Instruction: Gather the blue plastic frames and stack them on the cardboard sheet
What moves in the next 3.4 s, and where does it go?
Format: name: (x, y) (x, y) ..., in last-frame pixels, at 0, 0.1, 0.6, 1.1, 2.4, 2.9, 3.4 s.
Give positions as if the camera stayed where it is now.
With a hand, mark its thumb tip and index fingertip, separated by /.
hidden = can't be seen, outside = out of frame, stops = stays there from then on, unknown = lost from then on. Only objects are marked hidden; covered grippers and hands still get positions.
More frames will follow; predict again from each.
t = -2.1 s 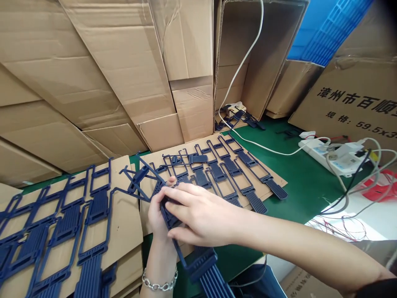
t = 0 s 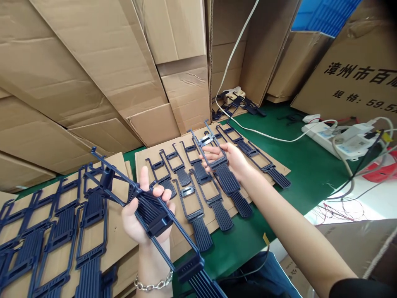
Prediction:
bunch of blue plastic frames: (151, 214) (151, 212) (119, 217) (122, 222) (127, 224) (131, 224) (133, 224)
blue plastic frame: (220, 166) (220, 179) (190, 256) (179, 247) (170, 237) (170, 232) (172, 228)
left hand: (136, 202)/(143, 170) (137, 202)/(144, 170) (88, 219)/(108, 164) (93, 225)/(110, 178) (107, 220)/(118, 183) (111, 216)/(123, 181) (117, 212)/(129, 181)
right hand: (218, 145)/(202, 149) (218, 161)/(204, 164) (195, 229)/(180, 212) (184, 224)/(176, 205) (183, 224)/(175, 202) (180, 219)/(172, 198) (178, 223)/(179, 203)

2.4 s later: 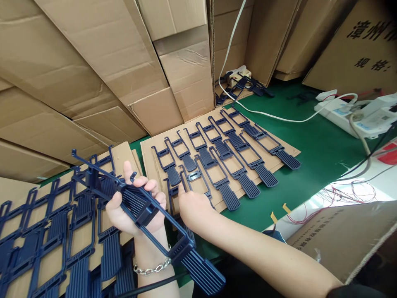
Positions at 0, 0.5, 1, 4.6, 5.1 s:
bunch of blue plastic frames: (138, 205) (142, 205) (143, 205) (292, 104) (292, 104)
blue plastic frame: (179, 217) (179, 213) (183, 210) stops
left hand: (118, 197)/(124, 165) (122, 194)/(129, 163) (126, 192)/(135, 164) (160, 163)/(157, 166) (151, 163)/(153, 168)
right hand: (190, 204)/(182, 185) (187, 200)/(179, 182) (186, 204)/(185, 186) (258, 123)/(253, 122) (262, 122)/(257, 122)

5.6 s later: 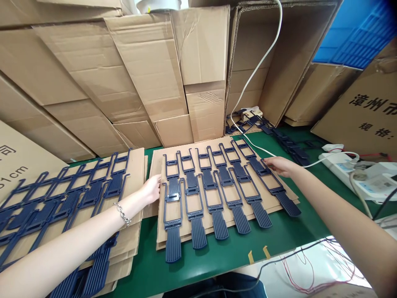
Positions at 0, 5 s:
cardboard sheet with rows of blue frames: (218, 189) (92, 197)
left hand: (164, 176)/(168, 178) (241, 191)/(238, 180)
right hand: (263, 162)/(261, 162) (278, 147)/(295, 145)

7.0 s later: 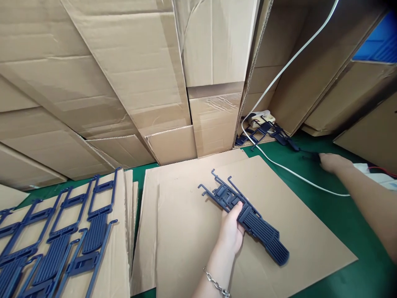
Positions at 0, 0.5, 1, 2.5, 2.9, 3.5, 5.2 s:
bunch of blue plastic frames: (242, 215) (244, 215) (242, 212) (243, 219) (245, 215) (231, 192) (242, 193)
blue plastic frame: (313, 157) (290, 132) (270, 129) (304, 161) (271, 219) (252, 247) (264, 256)
blue plastic frame: (280, 137) (280, 137) (262, 130) (313, 161) (271, 191) (237, 193) hidden
left hand: (242, 202)/(241, 199) (242, 204)/(240, 201) (242, 204)/(239, 199) (241, 202)/(241, 201) (249, 208)/(246, 201) (235, 199)/(241, 196) (247, 201)/(246, 198)
right hand: (322, 162)/(318, 158) (295, 129)/(296, 129) (268, 137)/(277, 125) (335, 166)/(321, 154) (295, 198)/(284, 180) (238, 200)/(231, 183) unknown

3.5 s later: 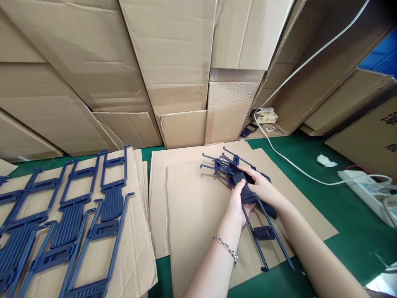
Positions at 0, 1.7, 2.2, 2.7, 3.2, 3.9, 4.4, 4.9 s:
bunch of blue plastic frames: (239, 175) (249, 177) (252, 180) (244, 178) (248, 179) (248, 179) (247, 178) (243, 181)
blue plastic frame: (259, 219) (264, 224) (266, 228) (267, 226) (267, 221) (267, 225) (267, 224) (274, 228)
blue plastic frame: (249, 130) (249, 130) (249, 130) (249, 130) (246, 131) (255, 131) (265, 130) (245, 173)
left hand: (243, 180)/(247, 179) (254, 183)/(251, 182) (256, 185)/(253, 183) (252, 184)/(245, 180) (253, 184)/(244, 181) (256, 186)/(246, 182) (252, 184)/(246, 181) (242, 186)/(225, 178)

